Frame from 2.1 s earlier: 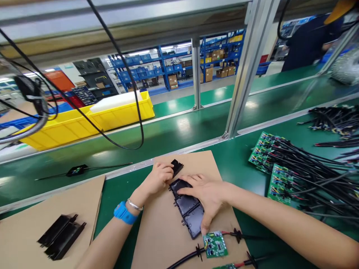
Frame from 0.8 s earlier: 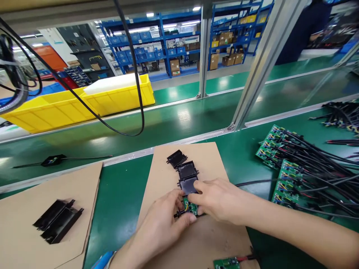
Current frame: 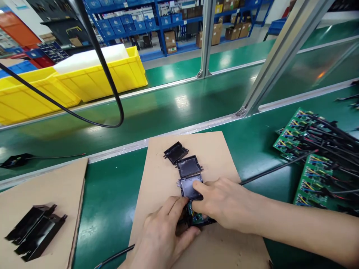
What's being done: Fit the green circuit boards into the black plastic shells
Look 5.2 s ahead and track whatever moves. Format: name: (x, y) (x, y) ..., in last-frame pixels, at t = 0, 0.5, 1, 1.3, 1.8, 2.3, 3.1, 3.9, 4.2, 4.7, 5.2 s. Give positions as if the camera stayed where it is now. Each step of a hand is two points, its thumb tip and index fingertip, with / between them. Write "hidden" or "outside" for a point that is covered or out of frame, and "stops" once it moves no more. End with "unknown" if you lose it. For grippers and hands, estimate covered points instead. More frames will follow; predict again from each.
black plastic shell: (199, 214) (202, 218) (208, 215) (203, 224) (204, 229) (204, 217) (191, 213) (199, 215) (190, 213) (177, 221) (186, 219)
green circuit board with cables: (197, 214) (197, 215) (198, 214) (194, 217) (199, 214) (202, 213) (194, 211) (198, 211) (192, 209) (184, 218) (189, 217)
left hand: (194, 226)/(190, 201) (181, 221)/(183, 228) (175, 226)/(180, 214) (172, 224)/(184, 215) (190, 240)/(202, 227) (194, 231)/(208, 222) (192, 226)/(204, 214) (190, 227)/(203, 210) (193, 232)/(203, 212) (191, 230)/(197, 225) (189, 237)/(203, 210)
right hand: (202, 208)/(201, 210) (202, 209)/(203, 214) (199, 206)/(198, 212) (187, 218)/(190, 200) (203, 230)/(202, 201) (211, 230)/(201, 204) (223, 211)/(215, 219) (215, 209)/(210, 213) (216, 208)/(209, 213) (216, 205)/(204, 209) (214, 207)/(206, 212)

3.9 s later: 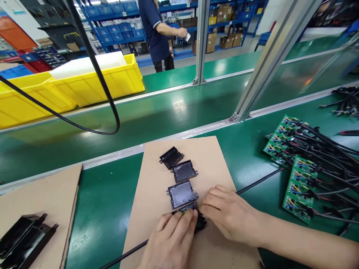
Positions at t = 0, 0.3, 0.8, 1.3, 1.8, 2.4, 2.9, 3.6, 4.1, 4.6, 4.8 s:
black plastic shell: (192, 219) (184, 217) (172, 224) (181, 222) (182, 235) (170, 232) (103, 143) stops
black plastic shell: (182, 194) (182, 194) (182, 194) (182, 194) (182, 194) (182, 194) (182, 194) (182, 194) (182, 194) (191, 224) (194, 233)
green circuit board with cables: (191, 215) (184, 214) (172, 224) (182, 222) (182, 235) (169, 232) (103, 143) stops
green circuit board with cables: hidden hidden hidden hidden hidden hidden hidden (213, 262) (190, 233) (190, 212) (191, 222)
left hand: (185, 232)/(198, 214) (188, 236)/(197, 216) (186, 234)/(192, 229) (184, 242)/(198, 214) (161, 228)/(167, 225) (144, 220)/(149, 221) (150, 150)/(150, 146) outside (190, 242)/(188, 246) (181, 238)/(183, 208) (183, 248)/(185, 216)
right hand: (209, 212)/(204, 217) (210, 211)/(204, 217) (210, 208)/(199, 212) (208, 211)/(200, 215) (196, 224)/(187, 220) (204, 208)/(185, 193) (199, 136)/(194, 133) (246, 261)/outside (202, 250)/(190, 237) (195, 211)/(193, 210) (198, 221)/(194, 222)

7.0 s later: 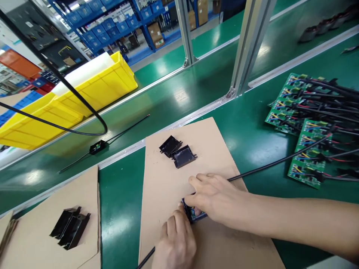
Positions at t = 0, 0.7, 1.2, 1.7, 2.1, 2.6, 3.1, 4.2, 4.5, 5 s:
black plastic shell: (194, 209) (189, 215) (195, 208) (189, 206) (186, 206) (184, 205) (187, 205) (185, 202) (185, 203) (172, 212)
green circuit board with cables: (195, 211) (187, 219) (190, 211) (181, 205) (178, 204) (176, 203) (182, 201) (181, 198) (183, 200) (171, 212)
left hand: (176, 224)/(185, 208) (172, 220)/(183, 209) (196, 225)/(208, 210) (196, 219)/(204, 209) (195, 219)/(203, 210) (196, 221)/(201, 213) (197, 223)/(203, 204) (196, 218)/(203, 202) (198, 221)/(202, 201) (169, 218)/(167, 192)

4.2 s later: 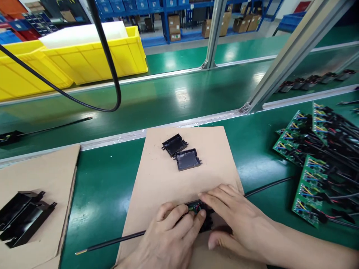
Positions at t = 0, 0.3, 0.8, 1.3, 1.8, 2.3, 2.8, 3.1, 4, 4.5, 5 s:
black plastic shell: (197, 217) (196, 216) (183, 217) (20, 129) stops
black plastic shell: (187, 159) (187, 159) (187, 159) (187, 159) (184, 186) (189, 200) stops
black plastic shell: (174, 145) (174, 145) (174, 145) (174, 145) (173, 170) (175, 177) stops
green circuit board with cables: (195, 211) (196, 212) (183, 217) (20, 129) stops
strip of green circuit boards with cables: (310, 190) (310, 190) (310, 190) (310, 190) (310, 190) (356, 225) hidden hidden (242, 235) (236, 249) (237, 249)
green circuit board with cables: hidden hidden hidden hidden hidden hidden hidden hidden (240, 198) (226, 206) (236, 226)
left hand: (195, 232)/(204, 214) (196, 235)/(204, 213) (165, 227)/(167, 197) (156, 134)/(151, 116) (175, 180)/(176, 169) (323, 226)/(299, 198) unknown
right hand: (206, 236)/(202, 205) (213, 227)/(207, 214) (232, 200)/(216, 203) (200, 126)/(196, 122) (249, 225)/(236, 199) outside unknown

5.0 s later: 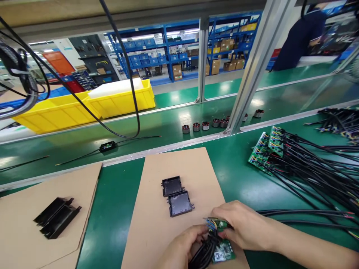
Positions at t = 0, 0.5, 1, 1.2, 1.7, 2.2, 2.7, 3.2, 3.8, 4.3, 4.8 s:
black plastic shell: (180, 204) (180, 204) (174, 204) (178, 204) (178, 205) (178, 204) (178, 203) (178, 203) (177, 195) stops
strip of green circuit boards with cables: (220, 247) (216, 235) stops
green circuit board with cables: (217, 223) (181, 207) (159, 194) (160, 194) (164, 192) (170, 192) (174, 193) (177, 195) (170, 186) stops
right hand: (224, 236)/(218, 229) (199, 197)/(198, 205) (182, 205)/(175, 201) (181, 206)/(180, 202) (186, 203)/(179, 202) (183, 207)/(183, 206) (184, 207)/(180, 205) (181, 206)/(179, 204) (182, 214)/(182, 192) (191, 215)/(188, 197) (201, 199)/(201, 204)

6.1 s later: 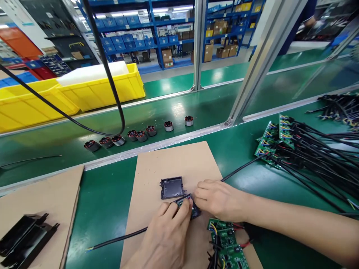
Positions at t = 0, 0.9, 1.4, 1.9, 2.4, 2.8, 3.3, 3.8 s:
black plastic shell: (188, 208) (148, 142) (163, 116) (143, 126) stops
black plastic shell: (172, 188) (172, 188) (172, 188) (172, 188) (177, 195) (181, 202) (179, 204) (179, 204)
green circuit board with cables: (188, 206) (148, 142) (163, 116) (143, 126) stops
green circuit board with cables: hidden hidden (222, 220) (201, 218) (178, 196) (176, 200) (176, 205) (178, 206)
green circuit board with cables: hidden hidden (227, 233) (219, 234) (216, 232) stops
left hand: (180, 230)/(192, 205) (148, 155)/(142, 140) (164, 136)/(163, 127) (204, 231)/(195, 196) (171, 205)/(177, 198) (172, 217)/(171, 194) (171, 217)/(171, 194) (157, 211)/(165, 214)
right hand: (199, 204)/(200, 205) (193, 126)/(188, 127) (218, 191)/(217, 190) (217, 210)/(215, 217) (182, 208)/(173, 200) (182, 202)/(176, 199) (183, 199)/(181, 202) (180, 201)/(179, 203)

